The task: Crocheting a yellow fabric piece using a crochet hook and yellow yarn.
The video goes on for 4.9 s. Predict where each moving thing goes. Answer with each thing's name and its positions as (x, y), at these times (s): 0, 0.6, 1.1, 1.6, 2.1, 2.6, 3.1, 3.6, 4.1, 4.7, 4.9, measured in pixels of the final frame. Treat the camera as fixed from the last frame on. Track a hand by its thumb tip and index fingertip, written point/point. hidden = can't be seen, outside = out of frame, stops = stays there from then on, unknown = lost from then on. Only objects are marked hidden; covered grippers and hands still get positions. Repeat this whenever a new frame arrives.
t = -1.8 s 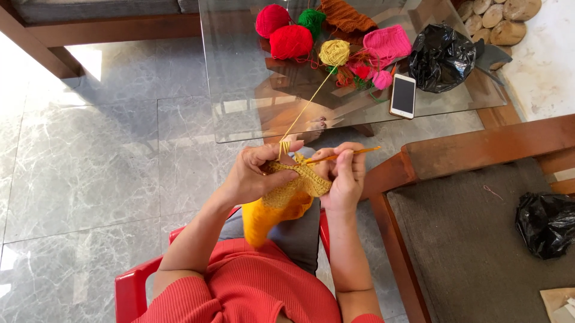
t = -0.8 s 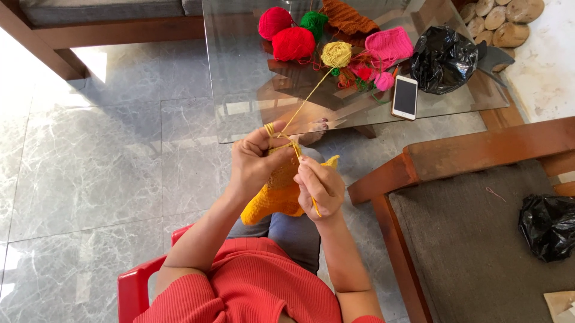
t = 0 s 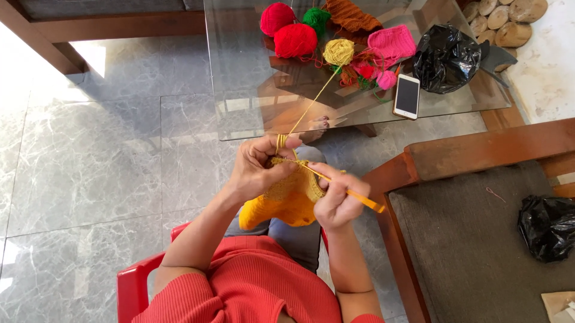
orange crochet hook: (340, 186) (331, 163) (306, 176) (330, 178) (349, 178) (337, 173) (304, 158) (334, 182) (339, 202) (336, 197) (342, 192)
yellow crocheted fabric piece: (284, 197) (282, 199) (282, 202) (282, 199) (286, 200) (282, 212) (284, 199) (281, 196) (282, 216) (288, 207) (287, 203)
left hand: (297, 166)/(296, 144) (308, 171)/(289, 115) (304, 166)/(264, 108) (306, 179)/(281, 111) (298, 180)/(299, 127) (305, 176)/(298, 124) (304, 169)/(280, 111) (296, 169)/(284, 113) (290, 180)/(298, 132) (299, 176)/(296, 123) (298, 172)/(290, 122)
right hand: (340, 181)/(336, 181) (336, 160)/(327, 159) (298, 174)/(297, 169) (336, 180)/(330, 173) (353, 176)/(342, 180) (346, 171)/(338, 170) (306, 169)/(301, 163) (333, 184)/(328, 173) (336, 201)/(329, 193) (333, 203)/(334, 191) (340, 190)/(334, 184)

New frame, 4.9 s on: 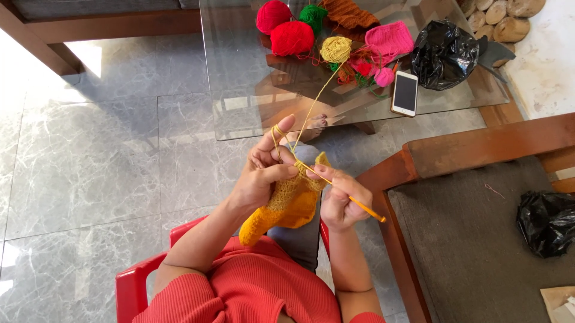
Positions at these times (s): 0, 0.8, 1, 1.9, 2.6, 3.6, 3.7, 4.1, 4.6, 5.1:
orange crochet hook: (341, 191) (344, 196) (348, 178) (330, 176) (342, 159) (322, 152) (321, 151) (335, 149) (350, 154) (354, 155)
yellow crocheted fabric piece: (286, 203) (279, 206) (278, 206) (285, 207) (283, 202) (288, 192) (287, 191) stops
left hand: (296, 171)/(288, 121) (281, 177)/(304, 144) (283, 176)/(309, 145) (311, 171)/(291, 121) (304, 170)/(291, 119) (311, 161)/(302, 129) (310, 161)/(302, 130) (309, 158)/(302, 121) (309, 153)/(293, 113) (309, 163)/(303, 125)
right hand: (339, 189)/(333, 183) (343, 194)/(334, 190) (354, 177)/(344, 176) (326, 170)/(323, 168) (337, 158)/(334, 156) (331, 145)/(322, 144) (330, 144)/(322, 143) (343, 145)/(335, 146) (353, 151)/(349, 152) (354, 153)/(348, 154)

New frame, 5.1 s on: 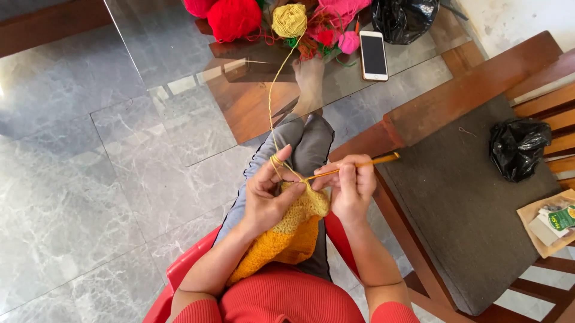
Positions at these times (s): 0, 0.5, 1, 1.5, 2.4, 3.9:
orange crochet hook: (351, 168) (342, 189) (331, 224) (337, 223) (338, 228) (332, 212)
yellow crocheted fabric piece: (287, 230) (293, 234) (288, 252) (284, 240) (283, 239) (287, 243)
left hand: (305, 188)/(287, 148) (312, 190)/(273, 141) (297, 212)/(260, 171) (295, 211)/(280, 179) (295, 215)/(287, 188) (307, 222)/(275, 177)
right hand: (351, 167)/(343, 166) (333, 186)/(324, 178) (321, 217)/(316, 210) (339, 222)/(327, 217) (338, 226)/(328, 221) (338, 210)/(326, 209)

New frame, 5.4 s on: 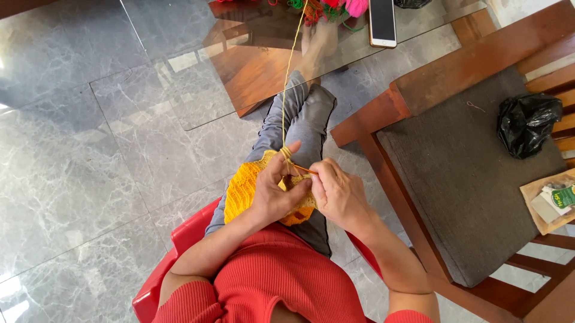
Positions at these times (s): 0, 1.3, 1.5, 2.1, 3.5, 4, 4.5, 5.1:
orange crochet hook: (307, 170) (315, 175) (311, 179) (326, 175) (320, 177) (359, 153) (341, 179) (341, 183)
yellow crocheted fabric piece: (266, 192) (267, 191) (269, 191) (280, 193) stops
left hand: (310, 182)/(296, 142) (314, 182)/(316, 160) (306, 177)/(312, 155) (316, 180)/(317, 160) (317, 178)/(317, 166) (302, 168)/(301, 163) stops
right hand: (315, 176)/(313, 175) (324, 175)/(320, 176) (324, 176)/(320, 177) (320, 175)/(316, 169) (326, 171)/(321, 172) (359, 148)/(336, 156) (340, 175)/(324, 170) (341, 179)/(326, 175)

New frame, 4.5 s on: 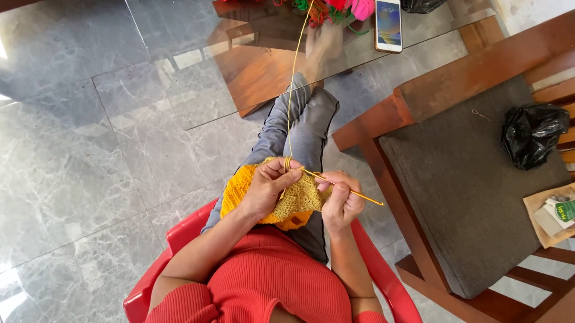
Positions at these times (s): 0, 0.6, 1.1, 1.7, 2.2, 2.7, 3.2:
orange crochet hook: (342, 187) (343, 191) (332, 200) (335, 192) (346, 190) (341, 194) (348, 188)
yellow crocheted fabric piece: (279, 197) (282, 200) (276, 196) (280, 198) (283, 200) (285, 204) (288, 207)
left hand: (303, 173)/(302, 167) (304, 175)/(303, 170) (309, 182)/(306, 164) (305, 187)/(275, 136) (264, 181)/(273, 184) (320, 189)/(281, 126) (321, 193)/(281, 132)
right hand: (342, 183)/(325, 177) (342, 187)/(327, 182) (321, 189)/(317, 182) (328, 185)/(325, 175) (348, 189)/(341, 185) (329, 186)/(327, 179) (344, 186)/(338, 179)

